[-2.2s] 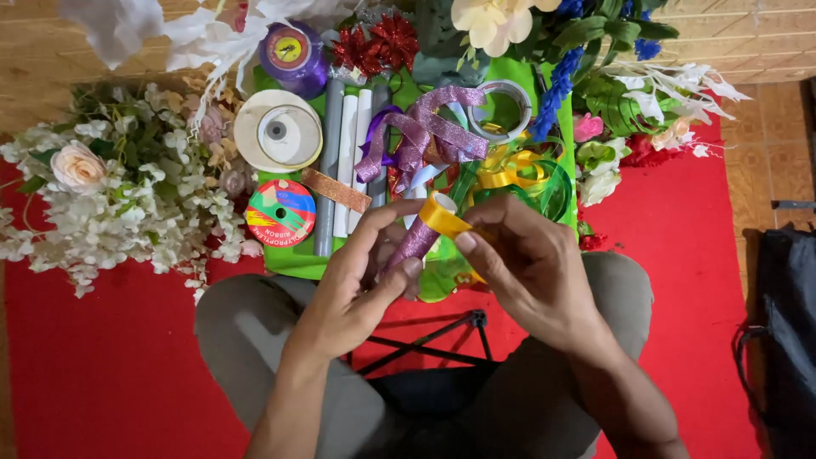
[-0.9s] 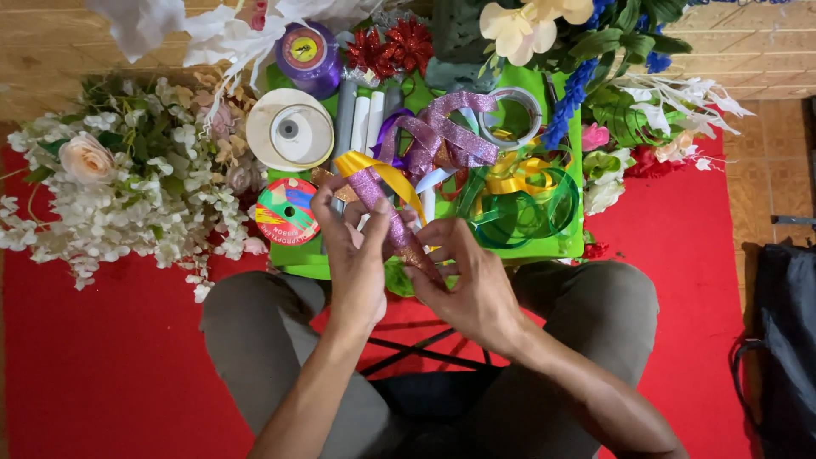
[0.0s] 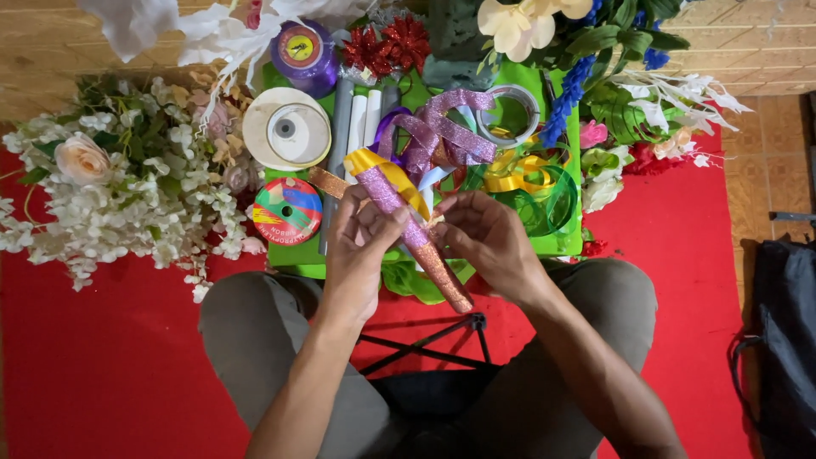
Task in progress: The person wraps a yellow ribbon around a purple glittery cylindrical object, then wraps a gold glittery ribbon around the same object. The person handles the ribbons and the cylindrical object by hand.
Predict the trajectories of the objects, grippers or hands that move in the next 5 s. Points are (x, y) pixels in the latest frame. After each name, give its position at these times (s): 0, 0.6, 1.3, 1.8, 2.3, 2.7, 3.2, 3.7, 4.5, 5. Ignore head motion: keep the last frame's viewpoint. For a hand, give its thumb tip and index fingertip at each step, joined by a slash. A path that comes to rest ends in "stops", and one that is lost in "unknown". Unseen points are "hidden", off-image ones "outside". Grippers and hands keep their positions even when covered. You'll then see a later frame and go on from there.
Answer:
purple and gold glitter-wrapped tube: (412, 235) (411, 235) (415, 221) (404, 216) (394, 213) (389, 212) (393, 214) (396, 213) (404, 217) (403, 219)
yellow satin ribbon: (393, 176) (390, 177) (374, 178) (352, 190) (330, 187) (328, 185) (337, 178) (337, 176) (344, 180) (344, 180)
left hand: (408, 211)/(387, 191) (399, 211)/(385, 186) (410, 208)/(377, 180) (403, 208)/(371, 197) (385, 197)/(340, 178) (379, 196)/(339, 181) (387, 194)/(344, 175) (386, 195)/(353, 176) (397, 204)/(355, 178) (394, 198)/(347, 176)
right hand: (432, 231)/(435, 210) (445, 220)/(440, 202) (435, 225)/(435, 221) (422, 229)/(418, 226) (415, 234)/(401, 222) (412, 238)/(397, 227) (414, 243)/(409, 234) (428, 237)/(426, 208) (425, 221)/(422, 216) (428, 222)/(421, 226)

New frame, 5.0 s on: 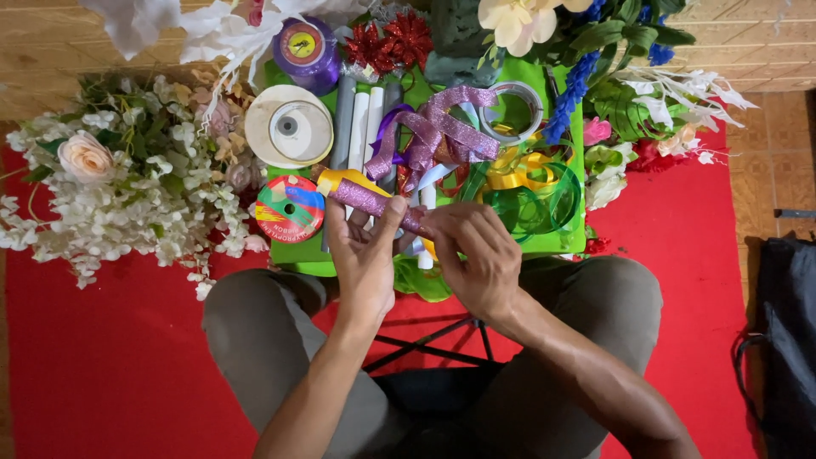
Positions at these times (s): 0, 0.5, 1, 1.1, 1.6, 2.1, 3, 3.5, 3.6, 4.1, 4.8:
purple and gold glitter-wrapped tube: (407, 217) (403, 216) (394, 214) (395, 214) (398, 214) (407, 219) (419, 266) (424, 268) (424, 265) (424, 246) (432, 235)
yellow satin ribbon: (347, 179) (342, 180) (338, 176) (338, 176) (343, 172) (354, 170) (427, 193) (450, 202) (450, 201) (455, 202) (480, 207)
left hand: (397, 197)/(350, 174) (396, 200)/(342, 177) (387, 193)/(337, 174) (387, 193)/(340, 175) (386, 191)/(343, 174) (402, 195)/(354, 167) (410, 253)/(424, 214) (440, 262)/(442, 223) (439, 260)/(438, 219) (447, 239)/(426, 168) (451, 250)/(433, 186)
right hand: (432, 220)/(425, 224) (424, 236)/(419, 236) (416, 237)/(409, 237) (415, 234)/(410, 237) (420, 237)/(410, 241) (422, 232)/(432, 203) (472, 215)/(468, 159) (447, 211)/(444, 183) (449, 212)/(449, 183) (455, 210)/(454, 188) (471, 206)/(474, 204)

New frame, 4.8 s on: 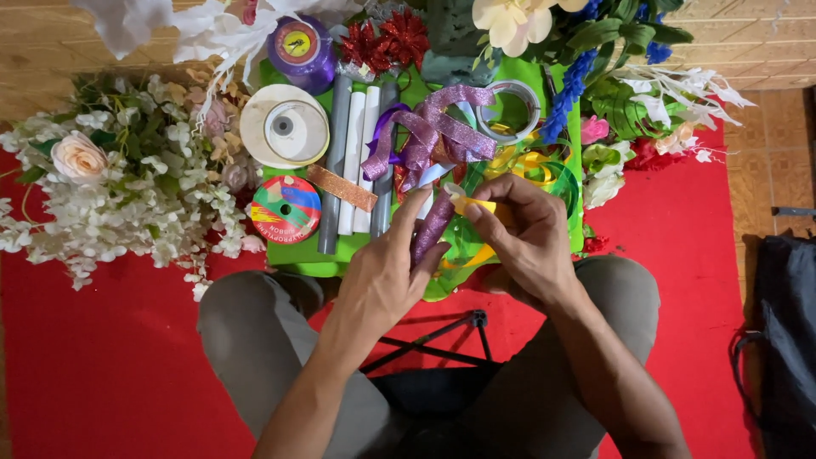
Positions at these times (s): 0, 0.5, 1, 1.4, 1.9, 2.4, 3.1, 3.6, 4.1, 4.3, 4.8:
purple and gold glitter-wrapped tube: (427, 236) (440, 230) (438, 230) (437, 243) (420, 247) (428, 241) (423, 245) (430, 251) (437, 240) (438, 238) (425, 273)
yellow satin ribbon: (476, 208) (474, 210) (479, 208) (478, 216) (475, 227) (479, 226) (479, 235) (481, 228) (484, 230) (483, 231) (473, 241)
left hand: (447, 251)/(428, 187) (452, 247)/(446, 197) (452, 241)/(443, 203) (447, 243)/(438, 203) (445, 242)/(416, 209) (446, 239)/(428, 210) (456, 237)/(432, 211) (452, 246)/(444, 210) (459, 246)/(470, 217) (454, 247)/(466, 221) (446, 263)/(444, 231)
right hand: (467, 207)/(469, 204) (458, 208)/(465, 207) (459, 205)/(468, 205) (460, 209)/(471, 212) (463, 227)/(467, 224) (459, 220)/(466, 215) (460, 232)/(467, 227) (463, 221)/(471, 218) (463, 221)/(475, 221) (463, 223)/(474, 222) (470, 235)/(473, 235)

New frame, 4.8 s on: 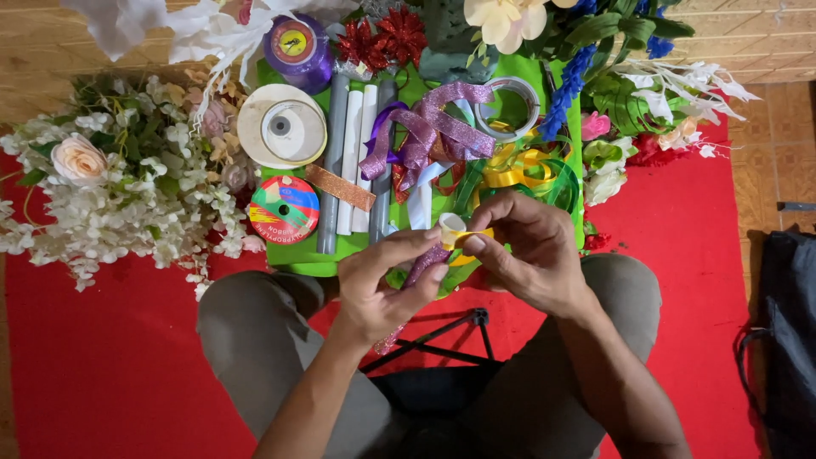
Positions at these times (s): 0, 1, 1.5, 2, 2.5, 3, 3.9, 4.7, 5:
purple and gold glitter-wrapped tube: (421, 274) (423, 292) (419, 267) (417, 278) (426, 299) (432, 308) (424, 300) (420, 303) (431, 266)
yellow satin ribbon: (469, 241) (455, 273) (446, 264) (455, 283) (458, 304) (456, 306) (439, 269) (443, 253) (450, 224)
left hand: (442, 264)/(439, 231) (452, 347)/(443, 257) (445, 282)/(441, 233) (435, 303)/(442, 266) (424, 317)/(443, 289) (419, 317)/(440, 299) (439, 290)/(448, 264) (437, 267)/(430, 251) (463, 267)/(431, 225)
right hand: (466, 235)/(469, 235) (469, 272)/(448, 245) (462, 271)/(460, 239) (451, 287)/(450, 276) (457, 304)/(448, 288) (456, 316)/(442, 289) (452, 264)/(452, 247) (453, 253)/(434, 239) (462, 226)/(449, 210)

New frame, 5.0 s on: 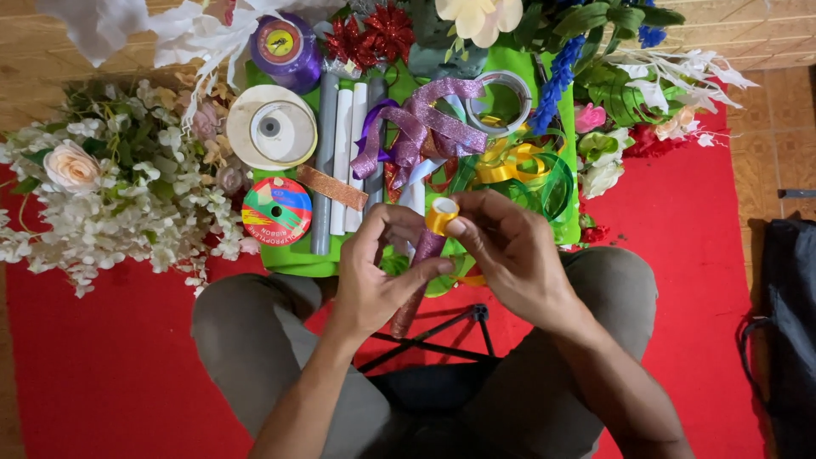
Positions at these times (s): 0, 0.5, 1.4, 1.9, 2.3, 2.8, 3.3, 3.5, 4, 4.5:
purple and gold glitter-wrapped tube: (422, 265) (406, 277) (414, 262) (406, 275) (405, 277) (416, 255) (418, 251) (420, 249) (421, 250) (419, 241)
yellow satin ribbon: (440, 223) (429, 222) (431, 217) (426, 218) (428, 221) (437, 208) (437, 204) (438, 200) stops
left hand: (454, 266)/(421, 224) (420, 243)/(418, 222) (443, 252)/(418, 222) (432, 249)/(423, 225) (422, 247)/(422, 225) (436, 247)/(427, 212) (439, 245)/(415, 187) (437, 248)/(416, 186) (417, 235)/(418, 192) (437, 240)/(424, 187)
right hand: (452, 224)/(439, 209) (443, 225)/(437, 217) (437, 219)/(422, 206) (440, 222)/(428, 209) (436, 221)/(421, 210) (443, 212)/(431, 200) (440, 206)/(430, 195) (443, 204)/(435, 194) stops

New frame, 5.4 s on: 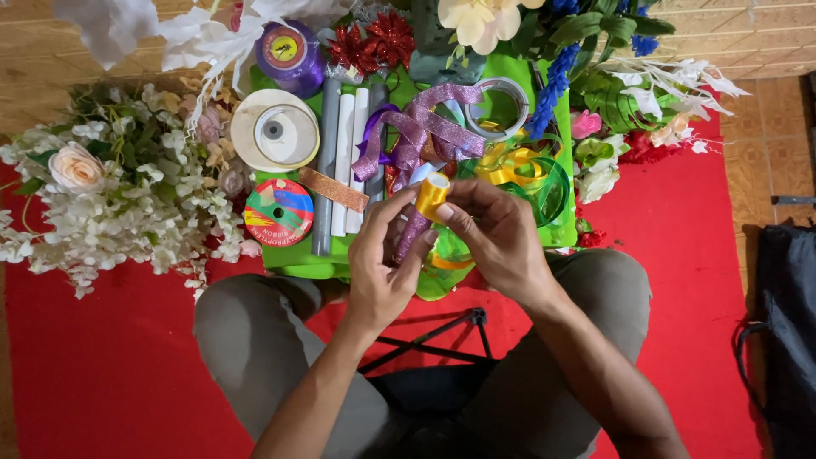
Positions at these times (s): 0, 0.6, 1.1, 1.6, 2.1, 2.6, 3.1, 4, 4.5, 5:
left hand: (429, 232)/(412, 188) (427, 229)/(412, 187) (429, 241)/(411, 226) (430, 245)/(415, 229) (427, 231)/(418, 218) (419, 226)/(417, 225) (424, 246)/(411, 228) (440, 249)/(419, 203) (418, 236)/(398, 219) (419, 240)/(403, 223)
right hand: (438, 207)/(433, 195) (441, 215)/(440, 211) (454, 208)/(455, 216) (454, 209)/(455, 218) (458, 204)/(460, 221) (454, 214)/(458, 230) (445, 210)/(447, 222) (441, 211)/(430, 200) (449, 219)/(448, 225) (450, 223)/(451, 226)

